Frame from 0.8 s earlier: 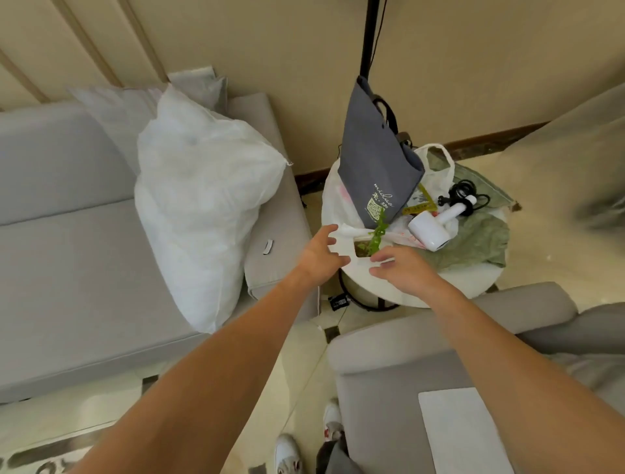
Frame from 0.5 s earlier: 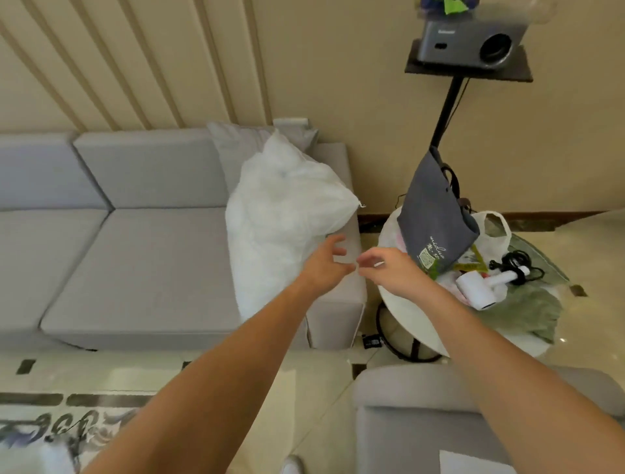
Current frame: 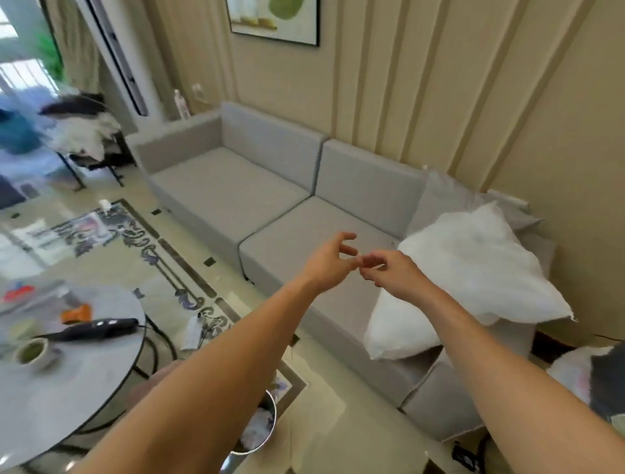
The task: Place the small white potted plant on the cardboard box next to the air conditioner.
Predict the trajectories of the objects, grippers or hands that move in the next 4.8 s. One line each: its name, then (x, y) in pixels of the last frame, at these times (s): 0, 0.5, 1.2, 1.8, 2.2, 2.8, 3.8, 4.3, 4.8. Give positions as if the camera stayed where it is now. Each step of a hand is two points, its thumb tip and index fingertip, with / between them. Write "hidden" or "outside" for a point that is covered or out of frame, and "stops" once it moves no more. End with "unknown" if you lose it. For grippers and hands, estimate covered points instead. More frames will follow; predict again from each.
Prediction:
small plant in round white pot: (34, 354) (34, 354) (34, 354) (34, 354) (34, 354) (24, 359) outside outside outside
left hand: (363, 258)/(356, 235) (76, 280)/(80, 262) outside outside outside (27, 370)/(31, 348) outside outside outside
right hand: (362, 269)/(357, 264) (91, 287)/(92, 281) outside outside (33, 366)/(47, 340) (8, 379)/(23, 346) outside outside outside

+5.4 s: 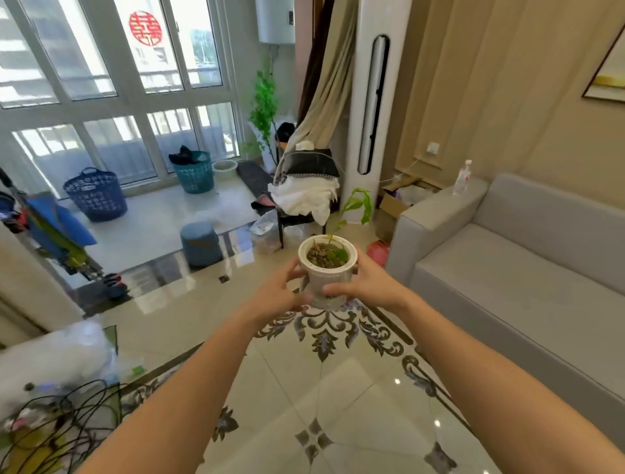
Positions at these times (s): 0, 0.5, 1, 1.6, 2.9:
small plant in round white pot: (327, 265) (336, 175) (364, 131) (384, 118) (380, 204)
left hand: (316, 298)/(315, 254) (343, 206)/(336, 186) (364, 158)/(366, 141) (382, 140)/(387, 129) (379, 218)/(382, 212)
right hand: (321, 293)/(330, 247) (337, 200)/(346, 180) (361, 152)/(371, 140) (380, 136)/(388, 129) (376, 214)/(382, 205)

